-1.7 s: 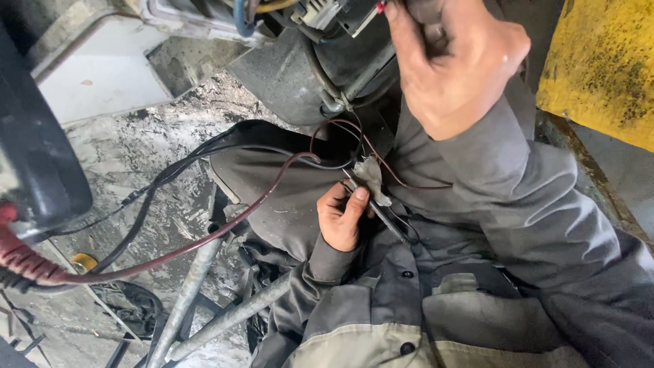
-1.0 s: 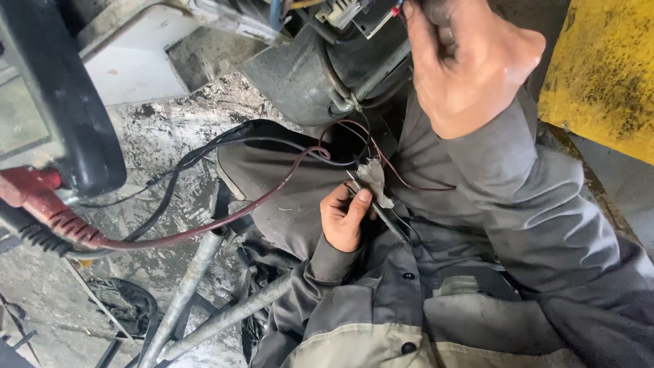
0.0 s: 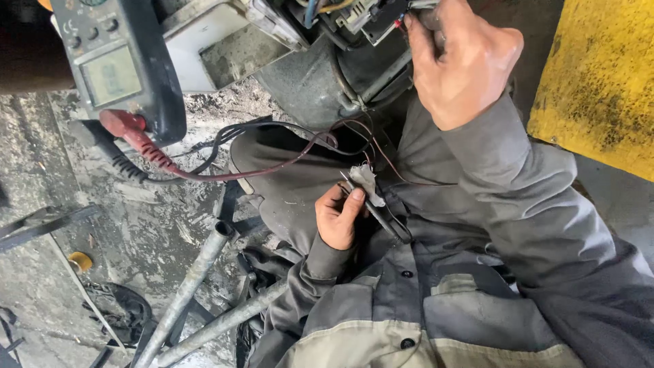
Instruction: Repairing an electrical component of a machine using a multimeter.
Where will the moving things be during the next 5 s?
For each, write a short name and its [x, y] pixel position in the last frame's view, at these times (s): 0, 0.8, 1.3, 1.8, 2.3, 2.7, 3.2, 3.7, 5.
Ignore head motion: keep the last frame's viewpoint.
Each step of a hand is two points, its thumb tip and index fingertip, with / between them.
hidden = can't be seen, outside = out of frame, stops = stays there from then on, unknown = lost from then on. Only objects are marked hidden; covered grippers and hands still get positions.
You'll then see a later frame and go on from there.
black test probe: [376, 213] [381, 212] [378, 199] [433, 84] [429, 84] [425, 85] [432, 91] [440, 96] [452, 92]
left hand: [359, 192]/[364, 199] [367, 193]/[370, 197] [367, 192]/[366, 199] [307, 194]/[315, 191] [303, 192]/[307, 185] [304, 189]/[308, 182] [294, 181]/[296, 174] [297, 176]/[299, 171] [296, 172]/[300, 172]
right hand: [414, 23]/[434, 30] [411, 27]/[431, 33] [396, 239]/[400, 212] [450, 119]/[459, 109] [440, 116]/[453, 109] [442, 118]/[456, 110] [448, 122]/[463, 114] [447, 126]/[459, 117] [463, 122]/[476, 111]

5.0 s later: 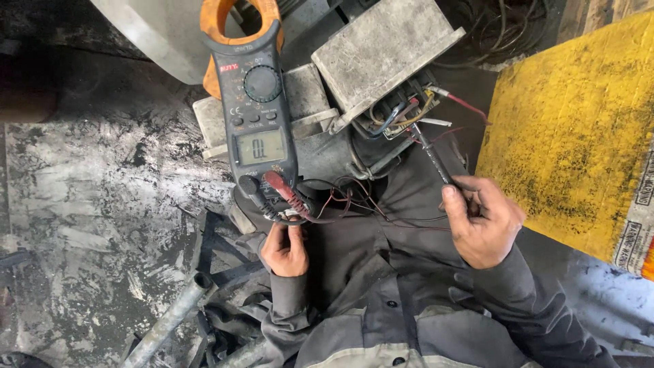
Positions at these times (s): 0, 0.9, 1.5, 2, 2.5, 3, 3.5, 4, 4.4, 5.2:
grey and orange clamp multimeter: [252, 94] [252, 94] [252, 94] [252, 94] [252, 94] [252, 94] [252, 94] [273, 114] [281, 112] [272, 106]
black test probe: [437, 166] [443, 164] [442, 164] [439, 159] [432, 155] [436, 159] [430, 155] [420, 153] [420, 144] [423, 143]
left hand: [293, 221]/[295, 222] [296, 220]/[295, 215] [297, 219]/[293, 214] [296, 220]/[292, 213] [295, 220]/[296, 215] [296, 220]/[298, 218] [255, 252]/[124, 216] [296, 188]/[206, 165] [286, 188]/[236, 188] [277, 185]/[222, 183]
right hand: [447, 187]/[455, 180] [453, 188]/[461, 179] [453, 187]/[460, 181] [452, 183]/[460, 176] [443, 177]/[451, 174] [448, 180]/[456, 175] [435, 178]/[444, 174] [422, 174]/[432, 171] [426, 169]/[435, 168] [434, 165]/[442, 164]

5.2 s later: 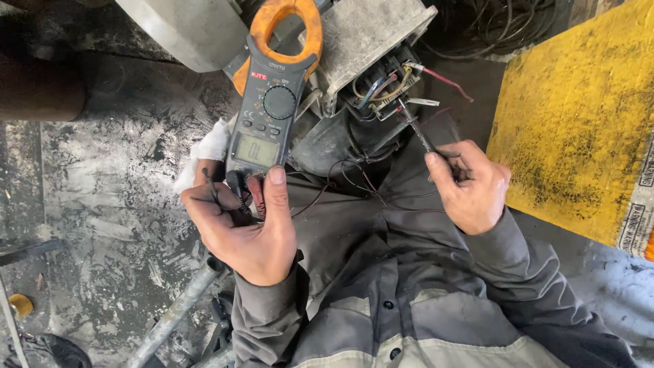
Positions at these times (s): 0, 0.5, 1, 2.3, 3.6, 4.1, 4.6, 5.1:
grey and orange clamp multimeter: [272, 98] [267, 94] [267, 97] [267, 95] [266, 93] [264, 92] [256, 91] [248, 98]
left hand: [277, 172]/[227, 171] [276, 170]/[219, 168] [278, 174]/[235, 193] [280, 172]/[237, 193] [279, 168]/[237, 194] [279, 164]/[240, 196] [271, 161]/[233, 194] [265, 156]/[227, 192]

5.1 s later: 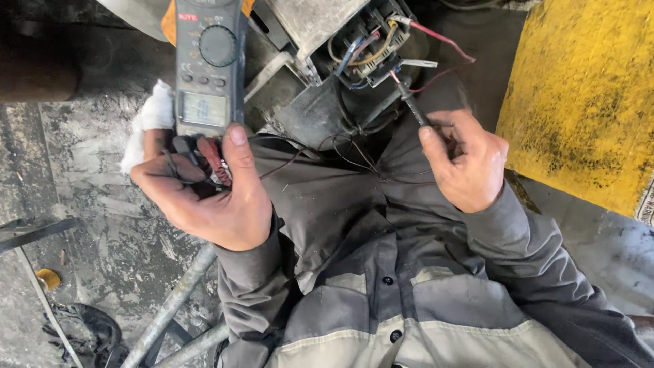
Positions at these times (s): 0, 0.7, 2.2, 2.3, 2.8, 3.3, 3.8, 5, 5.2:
grey and orange clamp multimeter: [209, 59] [181, 77] [189, 76] [191, 77] [198, 73] [183, 61] [170, 67] [146, 125] [146, 125]
black test probe: [413, 106] [407, 96] [405, 91] [405, 92] [407, 95] [409, 105] [406, 140] [378, 152] [383, 143]
left hand: [234, 125]/[195, 166] [199, 127]/[145, 148] [207, 126]/[158, 156] [206, 124]/[142, 141] [215, 130]/[154, 154] [197, 113]/[146, 124] [231, 127]/[142, 129] [147, 288]/[148, 258] [281, 241]/[295, 228]
right hand: [424, 131]/[432, 121] [414, 115]/[424, 108] [412, 111]/[426, 108] [413, 113]/[425, 105] [412, 113]/[426, 110] [420, 124]/[426, 116] [416, 157]/[423, 143] [386, 168]/[393, 152] [390, 157]/[397, 138]

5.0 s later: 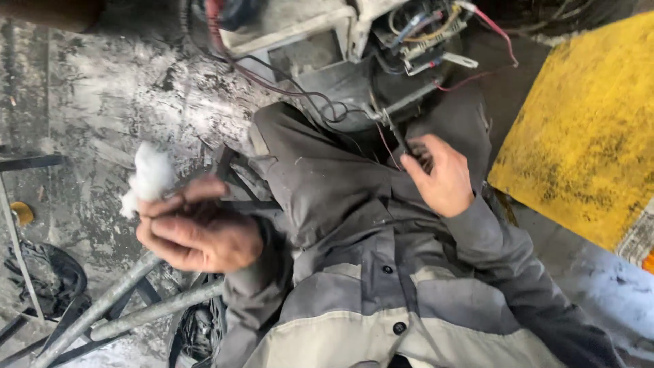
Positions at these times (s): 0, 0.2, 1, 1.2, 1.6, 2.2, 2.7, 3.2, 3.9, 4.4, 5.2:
black test probe: [401, 139] [405, 133] [414, 133] [414, 133] [414, 133] [414, 133] [414, 133] hidden hidden hidden hidden
short dark red wire: hidden [354, 225] [434, 176] [436, 185] [414, 199] [448, 189] [472, 153] [473, 93] [471, 81] [457, 81] [436, 79]
left hand: [158, 223]/[162, 196] [293, 207]/[307, 198] [395, 168]/[411, 159] [403, 181]/[405, 178] [407, 209]/[405, 201] [408, 196]/[412, 200] [431, 142]/[447, 142] [430, 81]/[455, 83] [424, 75]/[450, 74] [416, 74]/[439, 68] [418, 75]/[442, 69]
right hand: [404, 159]/[412, 144] [409, 151]/[418, 133] [453, 173]/[446, 161] [461, 167]/[503, 151] [437, 207]/[418, 187] [560, 177]/[573, 154] [510, 147]/[509, 135] [526, 74]/[529, 64] [508, 57]/[507, 56] [492, 57]/[512, 45] [440, 42]/[460, 57]

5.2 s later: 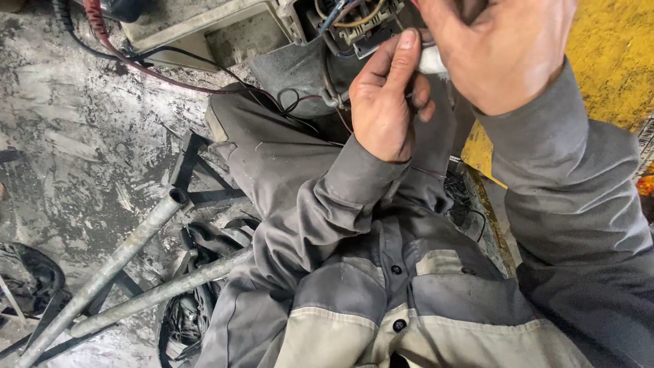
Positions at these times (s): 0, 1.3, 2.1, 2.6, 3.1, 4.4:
short dark red wire: [425, 44] [403, 21] stops
right hand: outside/[449, 17] outside/[444, 8] outside/[445, 1] [445, 6]/[454, 3] outside/[445, 3] outside

